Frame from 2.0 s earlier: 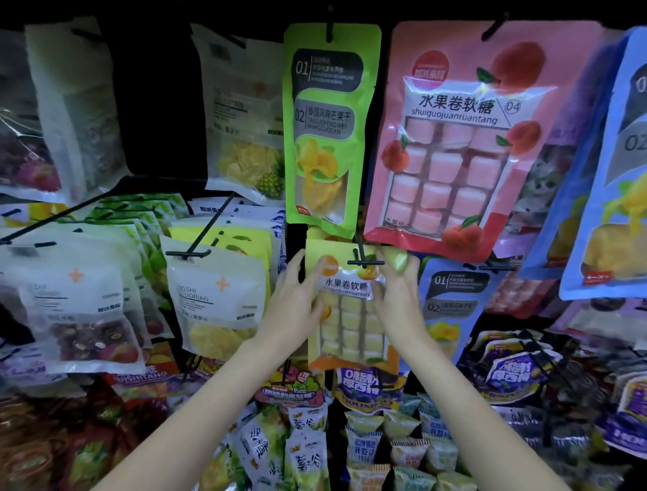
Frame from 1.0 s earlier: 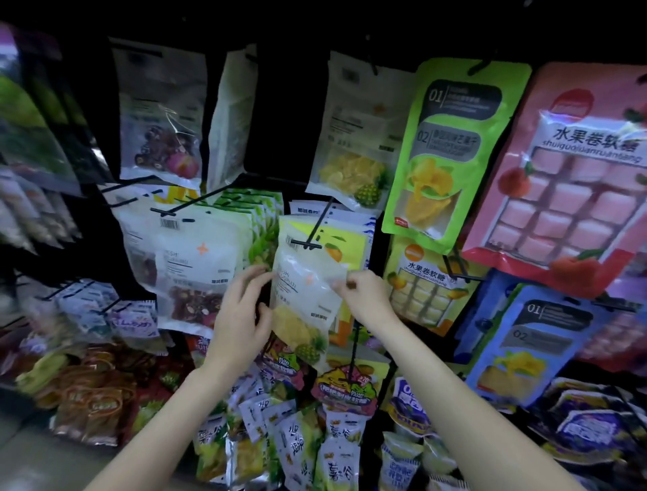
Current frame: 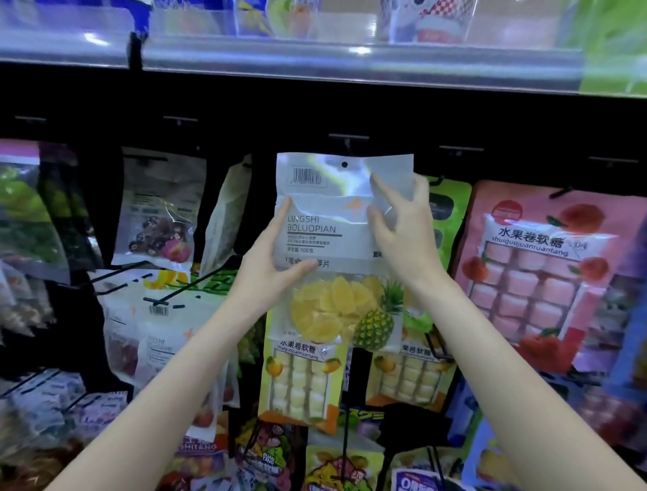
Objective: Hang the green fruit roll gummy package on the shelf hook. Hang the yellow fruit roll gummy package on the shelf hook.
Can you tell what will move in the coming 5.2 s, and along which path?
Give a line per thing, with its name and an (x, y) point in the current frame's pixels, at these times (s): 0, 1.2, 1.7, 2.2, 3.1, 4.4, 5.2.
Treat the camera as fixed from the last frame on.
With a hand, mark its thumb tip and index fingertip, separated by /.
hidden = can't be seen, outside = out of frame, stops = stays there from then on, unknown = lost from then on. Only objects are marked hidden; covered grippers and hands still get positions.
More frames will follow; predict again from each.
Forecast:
white pineapple slice package: (342, 253) (346, 233) stops
yellow fruit roll gummy package: (303, 370) (306, 357) (344, 426) (448, 439) (433, 382) (422, 365) (422, 365)
yellow fruit roll gummy package: hidden hidden (319, 349) (319, 349) (319, 349) (302, 372) (419, 458)
left hand: (320, 258)/(291, 192) (292, 346)/(305, 322) (300, 387)/(289, 345) (404, 401)/(401, 346) (380, 382)/(380, 351) (274, 397)/(270, 365) (385, 438)/(373, 374)
right hand: (372, 202)/(374, 170) (332, 344)/(336, 319) (363, 352)/(361, 363) (473, 385)/(468, 373) (443, 380)/(443, 348) (325, 356)/(339, 376) (459, 409)/(468, 374)

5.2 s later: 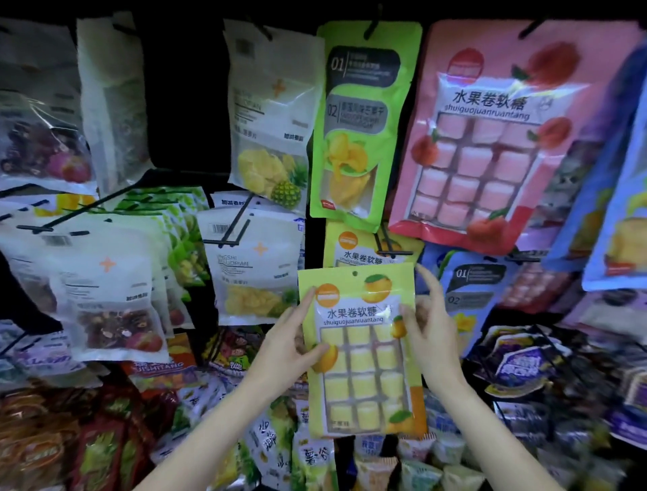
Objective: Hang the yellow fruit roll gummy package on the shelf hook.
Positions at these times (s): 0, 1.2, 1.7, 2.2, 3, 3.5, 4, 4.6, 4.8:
yellow fruit roll gummy package: (361, 349) (368, 307) (365, 278) stops
pink fruit roll gummy package: (490, 137) (490, 137) (490, 137) (490, 137) (464, 156) (481, 155) stops
left hand: (330, 337)/(316, 279) (344, 291)/(339, 239) (309, 254)/(309, 215) (290, 241)/(289, 202) (383, 276)/(399, 232) (372, 288)/(398, 236) (287, 293)/(290, 252) (165, 312)/(166, 263) (171, 316)/(170, 269)
right hand: (402, 301)/(411, 267) (393, 275)/(397, 245) (420, 238)/(408, 222) (371, 170)/(396, 109) (512, 139)/(513, 183) (562, 125)/(602, 173) (382, 228)/(380, 189) (276, 237)/(287, 206) (274, 246)/(279, 241)

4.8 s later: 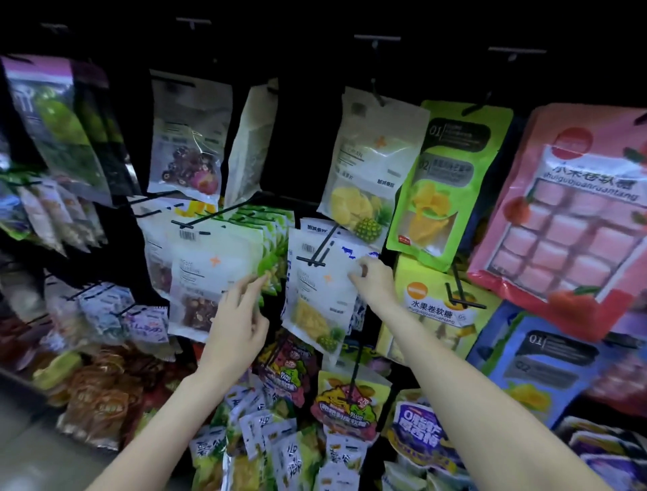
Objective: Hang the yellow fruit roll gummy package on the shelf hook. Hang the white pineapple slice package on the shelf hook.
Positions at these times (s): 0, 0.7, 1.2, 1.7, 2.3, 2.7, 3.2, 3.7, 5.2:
white pineapple slice package: (323, 294) (384, 281) (356, 183) (355, 196) (363, 175) (361, 167) (364, 175) stops
white red-plum package: (251, 147) (251, 147) (251, 147) (251, 147) (251, 147) (248, 147) (255, 134) (262, 152) (272, 144)
white dark preserved plum package: (207, 281) (207, 281) (207, 281) (207, 281) (207, 281) (207, 281) (207, 281) (207, 281) (184, 296)
left hand: (260, 313)/(268, 274) (310, 242)/(308, 199) (354, 140)/(365, 94) (348, 146)/(367, 114) (316, 219)/(330, 187) (248, 197)/(238, 161) (244, 182)/(251, 155) (216, 212)/(228, 205) (144, 258)/(135, 217)
right hand: (349, 273)/(354, 270) (399, 179)/(396, 169) (433, 104)/(413, 77) (428, 121)/(413, 94) (373, 225)/(376, 171) (332, 210)/(335, 180) (272, 161)/(290, 144) (270, 175)/(284, 177) (202, 250)/(200, 257)

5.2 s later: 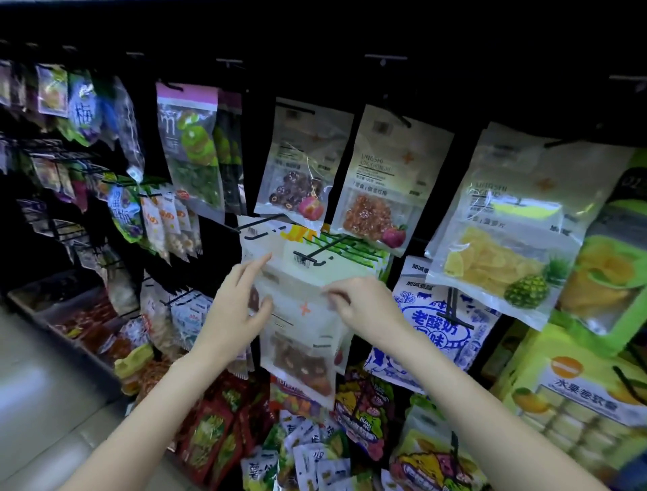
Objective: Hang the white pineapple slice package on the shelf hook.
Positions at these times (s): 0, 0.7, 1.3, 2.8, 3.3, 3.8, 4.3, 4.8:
white dark preserved plum package: (301, 334) (242, 186) (239, 162) (283, 160) stops
white red-plum package: hidden (318, 311) (318, 311) (294, 313) (333, 183) (356, 178) (356, 188) (377, 175)
left hand: (272, 292)/(271, 249) (220, 122)/(212, 75) (224, 100)/(225, 64) (281, 259)/(289, 257) (319, 170)/(311, 103) (346, 164)/(343, 96) (343, 172)/(344, 112) (348, 215)/(360, 187)
right hand: (330, 290)/(324, 296) (296, 129)/(282, 119) (283, 109)/(271, 89) (318, 289)/(316, 294) (414, 130)/(384, 121) (428, 113)/(411, 95) (432, 136)/(406, 108) (406, 194)/(421, 158)

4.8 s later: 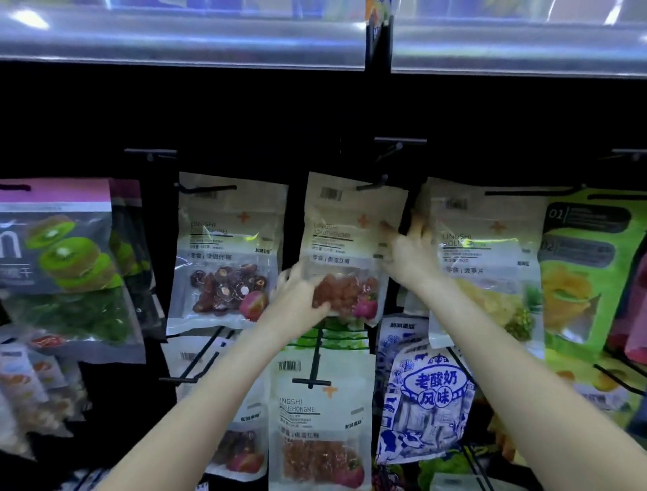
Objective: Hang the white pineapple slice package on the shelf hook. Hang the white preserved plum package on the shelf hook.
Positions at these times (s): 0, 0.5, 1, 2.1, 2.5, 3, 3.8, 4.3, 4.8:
white red-plum package: (321, 420) (311, 418) (331, 451) (377, 282) (353, 265) (346, 254) stops
white dark preserved plum package: (238, 415) (238, 415) (238, 415) (238, 415) (238, 415) (238, 415) outside (209, 405) (186, 275)
left hand: (329, 300)/(328, 264) (274, 378)/(288, 361) (273, 403)/(287, 378) (352, 253)/(329, 174) (317, 271)/(311, 223) (222, 373)/(243, 353) (132, 462)/(159, 399) (128, 314)/(137, 272) (158, 232)/(160, 172)
right hand: (378, 259)/(379, 219) (340, 380)/(335, 356) (348, 393)/(347, 395) (404, 208)/(418, 175) (381, 215)/(380, 190) (266, 356)/(255, 320) (214, 427)/(225, 428) (257, 292)/(227, 275) (228, 184)/(192, 160)

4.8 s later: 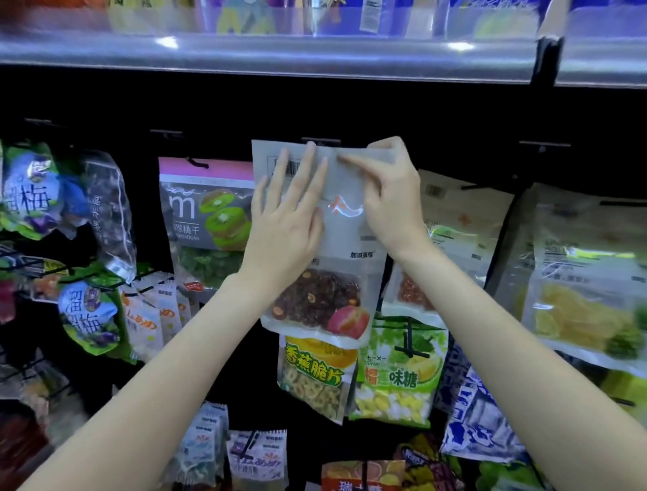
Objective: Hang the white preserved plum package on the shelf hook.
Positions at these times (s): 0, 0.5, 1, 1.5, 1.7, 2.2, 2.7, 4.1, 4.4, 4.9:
white dark preserved plum package: (326, 245) (331, 268) (322, 258) (325, 265) (324, 249) (308, 256) (308, 256) hidden hidden hidden
left hand: (313, 208)/(321, 161) (323, 216)/(330, 178) (322, 209)/(322, 172) (319, 217)/(323, 177) (323, 241)/(332, 212) (409, 384)/(421, 370) outside outside outside outside
right hand: (373, 174)/(346, 153) (378, 187)/(355, 164) (366, 182)/(343, 162) (370, 189)/(348, 173) (372, 219)/(365, 188) (497, 347)/(484, 329) outside outside outside outside

